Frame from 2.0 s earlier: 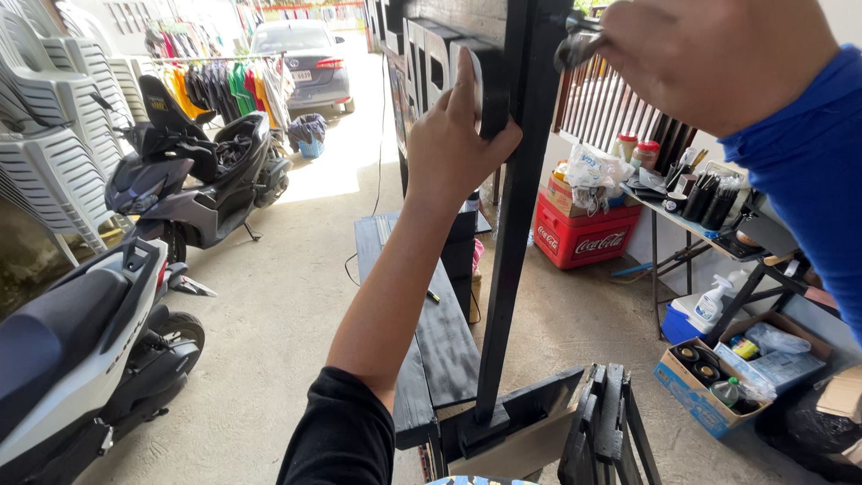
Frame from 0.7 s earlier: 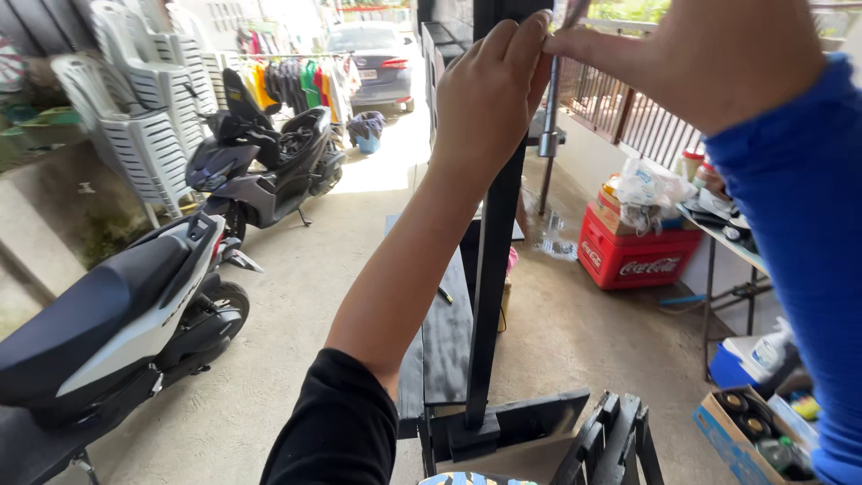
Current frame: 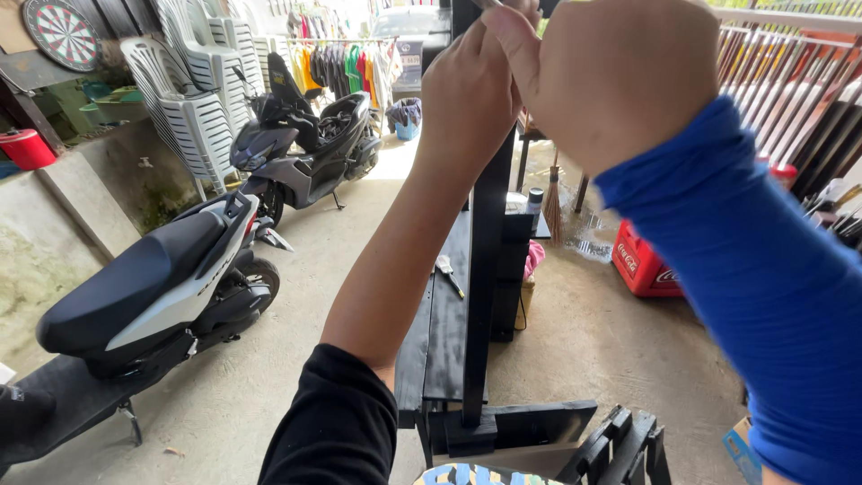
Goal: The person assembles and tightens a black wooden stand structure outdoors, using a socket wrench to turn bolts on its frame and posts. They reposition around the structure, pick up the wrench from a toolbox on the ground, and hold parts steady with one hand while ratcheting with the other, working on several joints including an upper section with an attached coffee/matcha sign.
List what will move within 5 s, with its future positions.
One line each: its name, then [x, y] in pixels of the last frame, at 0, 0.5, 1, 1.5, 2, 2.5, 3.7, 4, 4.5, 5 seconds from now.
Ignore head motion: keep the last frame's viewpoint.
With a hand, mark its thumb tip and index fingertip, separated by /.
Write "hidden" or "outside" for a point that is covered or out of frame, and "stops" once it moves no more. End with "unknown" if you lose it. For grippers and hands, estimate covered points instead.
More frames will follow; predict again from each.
Y-shaped metal socket wrench: [489, 5] [501, 9] [515, 13] [495, 50] outside [458, 68] [440, 48] [444, 50] stops
left hand: [526, 39]/[521, 7] [530, 47]/[514, 37] [559, 106]/[566, 136] [436, 28]/[430, 89] outside [438, 128]/[421, 170] [384, 111]/[389, 166] outside/[404, 2] [433, 151]/[406, 189] outside/[392, 16]
right hand: [510, 34]/[582, 77] outside/[454, 13] outside [583, 69]/[585, 66] [452, 168]/[446, 146] outside/[503, 12] outside [440, 137]/[443, 155] outside [469, 118]/[461, 141]

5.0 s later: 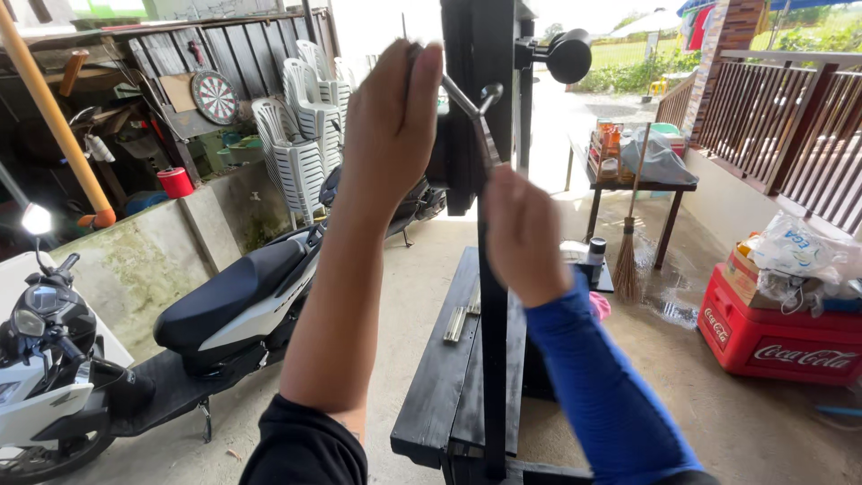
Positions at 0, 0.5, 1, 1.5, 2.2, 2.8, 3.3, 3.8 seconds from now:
Y-shaped metal socket wrench: [478, 117] [435, 102] [422, 110] [360, 124] [357, 117] [386, 115] [430, 113] [487, 104]
left hand: [437, 55]/[432, 87] [407, 157]/[372, 161] [322, 132]/[341, 171] [294, 26]/[286, 82] [299, 13]/[317, 66] [340, 10]/[353, 68] [414, 30]/[419, 50] [505, 178]/[466, 184]
right hand: [499, 170]/[496, 189] [491, 122]/[483, 110] [475, 81]/[482, 97] [367, 245]/[397, 182] [380, 134]/[401, 128] [401, 128]/[432, 100] [452, 109]/[481, 74] [471, 31]/[488, 54]

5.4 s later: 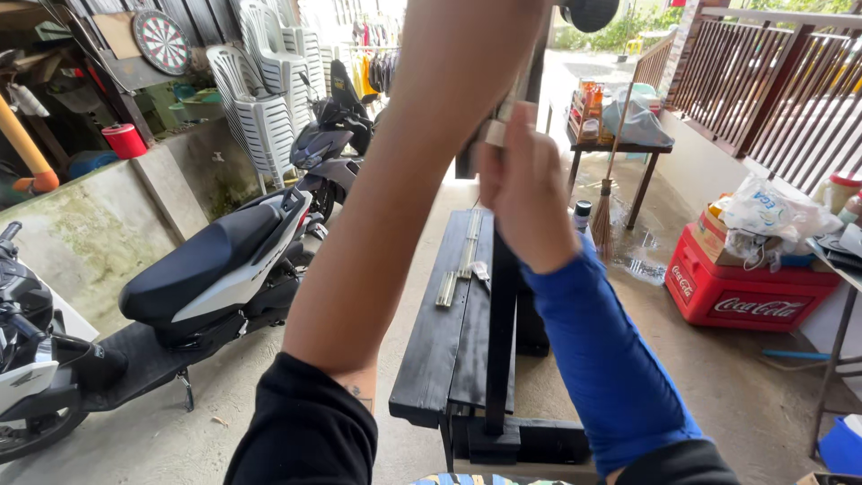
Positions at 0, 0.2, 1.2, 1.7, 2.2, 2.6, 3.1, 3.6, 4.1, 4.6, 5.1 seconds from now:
Y-shaped metal socket wrench: [501, 121] [506, 113] [535, 61] [591, 45] [522, 146] [552, 63] [503, 125] [527, 46] [516, 59] [532, 56] [463, 78]
right hand: [534, 117]/[513, 179] [519, 116]/[500, 153] [553, 93]/[555, 144] outside/[712, 32] [545, 117]/[522, 196] outside/[633, 9] [513, 126]/[488, 185] outside [562, 112]/[550, 153] [596, 24]/outside [534, 92]/[523, 142]

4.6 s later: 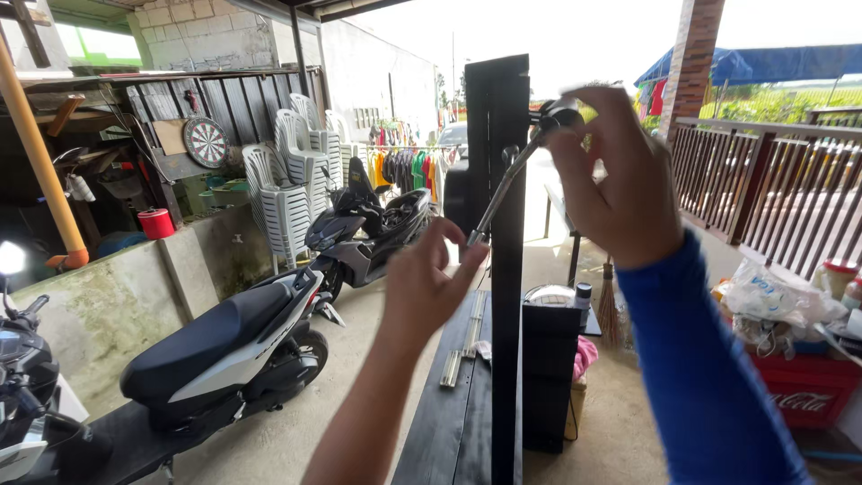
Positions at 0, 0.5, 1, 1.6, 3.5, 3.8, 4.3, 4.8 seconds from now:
Y-shaped metal socket wrench: [519, 162] [464, 177] [395, 165] [358, 174] hidden [542, 172] [536, 180] [527, 165]
left hand: [485, 238]/[458, 240] [389, 172]/[393, 203] [427, 96]/[387, 125] [356, 117]/[312, 165] unknown
right hand: [565, 141]/[571, 122] [522, 188]/[516, 228] [298, 228]/[280, 240] [436, 148]/[402, 131] [505, 226]/[482, 247] [616, 165]/[598, 176] [578, 213]/[558, 257] [612, 106]/[598, 106]

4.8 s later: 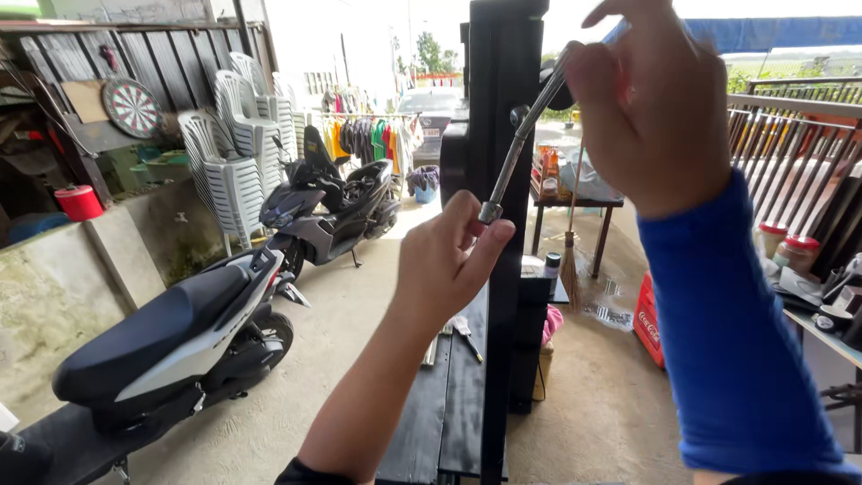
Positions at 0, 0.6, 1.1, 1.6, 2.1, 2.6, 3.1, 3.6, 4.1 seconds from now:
Y-shaped metal socket wrench: [523, 131] [525, 136] [527, 141] [527, 138] [527, 114] [530, 126] [519, 170] hidden hidden
left hand: [513, 216]/[470, 226] [629, 60]/[584, 67] [473, 210]/[479, 239] [488, 50]/[481, 92] [505, 177]/[476, 201] [466, 142]/[473, 165] [505, 119]/[490, 131] [412, 330]/[427, 322] [441, 416]/[441, 416]
right hand: [625, 61]/[602, 63] [502, 190]/[485, 232] [579, 68]/[601, 99] [573, 180]/[557, 236] [611, 47]/[608, 66] [626, 93]/[613, 163] [550, 214]/[497, 259] [604, 367]/[557, 383] [583, 452]/outside

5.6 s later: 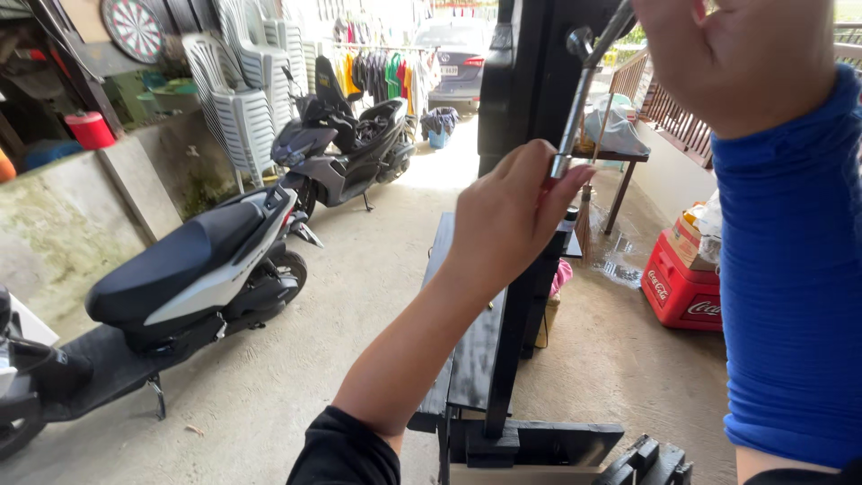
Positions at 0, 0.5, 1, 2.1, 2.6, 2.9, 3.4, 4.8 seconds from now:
Y-shaped metal socket wrench: [590, 62] [528, 73] [408, 68] [297, 64] [419, 70] [520, 141] [542, 89] [549, 72]
left hand: [592, 172]/[548, 174] [437, 55]/[426, 87] outside/[340, 25] [322, 91]/[289, 54] [454, 93]/[416, 33] [523, 98]/[477, 54] [497, 108]/[508, 157] [437, 8]/outside
right hand: outside/[656, 20] [594, 97]/[591, 158] [483, 125]/[478, 123] [379, 98]/[402, 47] outside [420, 1]/[423, 29] outside/[612, 37] [735, 33]/[646, 115]

